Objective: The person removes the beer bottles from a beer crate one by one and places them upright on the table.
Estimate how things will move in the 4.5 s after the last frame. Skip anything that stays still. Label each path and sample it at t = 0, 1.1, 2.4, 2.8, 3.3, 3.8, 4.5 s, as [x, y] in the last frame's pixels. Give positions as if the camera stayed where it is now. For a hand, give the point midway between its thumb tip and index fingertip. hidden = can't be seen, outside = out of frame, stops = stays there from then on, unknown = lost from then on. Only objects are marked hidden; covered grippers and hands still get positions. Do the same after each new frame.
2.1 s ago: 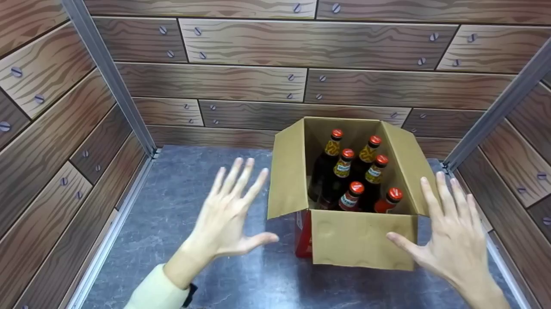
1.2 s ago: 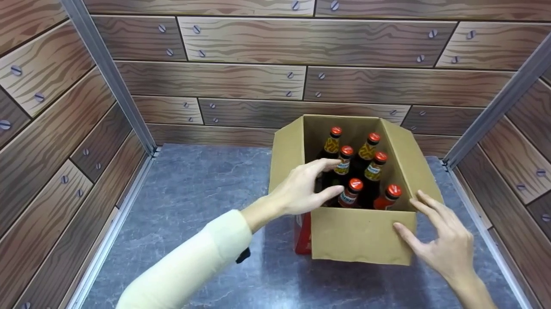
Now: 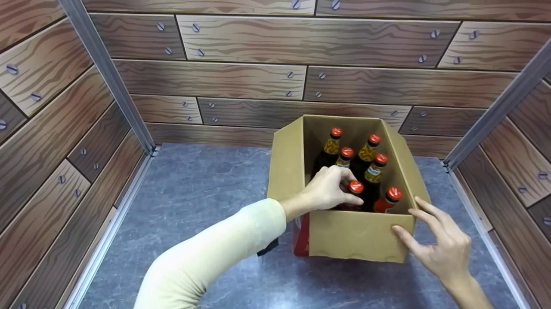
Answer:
green beer bottle with red neck label: [350, 204] [348, 186] [326, 135] [303, 123] [267, 123] [247, 134] [246, 160]
left hand: [364, 199] [370, 162] [353, 75] [328, 62] [286, 68] [260, 93] [257, 129]

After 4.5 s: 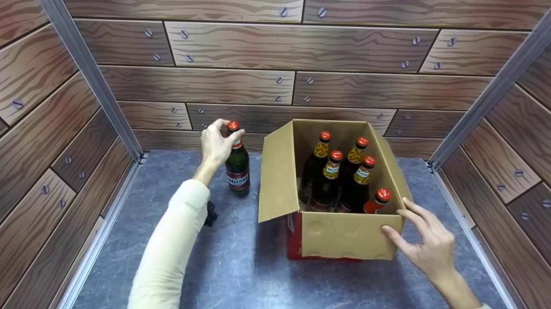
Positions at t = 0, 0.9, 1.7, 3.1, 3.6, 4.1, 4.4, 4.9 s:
left hand: [248, 134] [249, 137] [256, 115] [373, 180] [385, 195] [390, 198] [392, 199] [393, 202]

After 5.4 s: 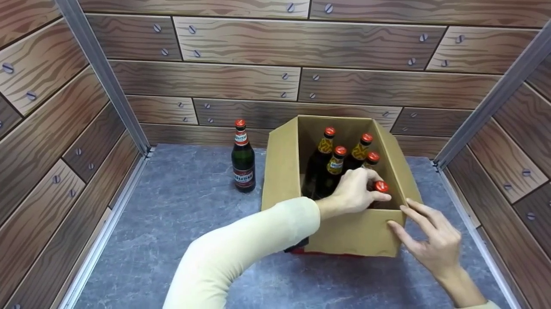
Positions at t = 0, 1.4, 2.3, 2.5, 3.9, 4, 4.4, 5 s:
green beer bottle with red neck label: [376, 199] [343, 178] [324, 145] [323, 140] [244, 137] [238, 139] [225, 150] [218, 162]
left hand: [391, 196] [370, 145] [351, 88] [348, 81] [253, 79] [246, 83] [233, 104] [224, 124]

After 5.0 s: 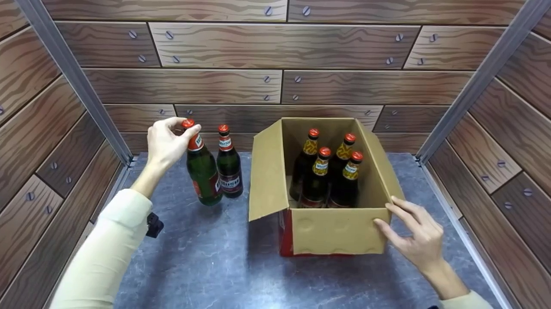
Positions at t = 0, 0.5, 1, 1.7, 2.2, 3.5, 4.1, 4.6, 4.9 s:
left hand: [207, 130] [199, 136] [200, 139] [200, 137] [216, 116] [321, 148] [330, 155] [335, 160] [334, 161]

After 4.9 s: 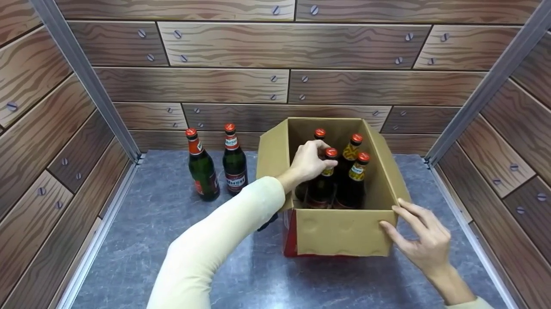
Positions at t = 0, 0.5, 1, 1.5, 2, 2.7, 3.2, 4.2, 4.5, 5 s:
green beer bottle with yellow neck label: [322, 185] [322, 184] [321, 185] [320, 181] [313, 174] [307, 161] [307, 148] [301, 125] [288, 119] [252, 128]
left hand: [340, 162] [342, 163] [339, 163] [338, 154] [332, 140] [324, 118] [322, 100] [305, 64] [296, 58] [257, 68]

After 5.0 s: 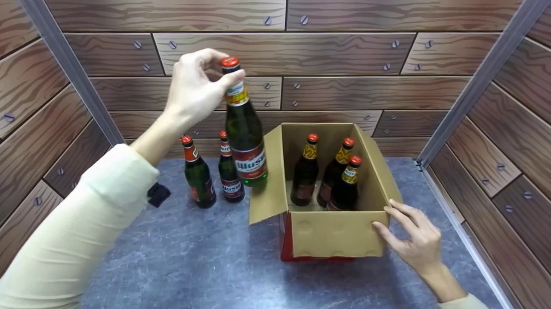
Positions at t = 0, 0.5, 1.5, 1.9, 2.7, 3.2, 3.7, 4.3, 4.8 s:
green beer bottle with yellow neck label: [245, 133] [219, 149] [223, 184] [227, 192] stops
left hand: [249, 76] [225, 99] [228, 152] [233, 162] [238, 167] [238, 167] [237, 164] [261, 143] [309, 152]

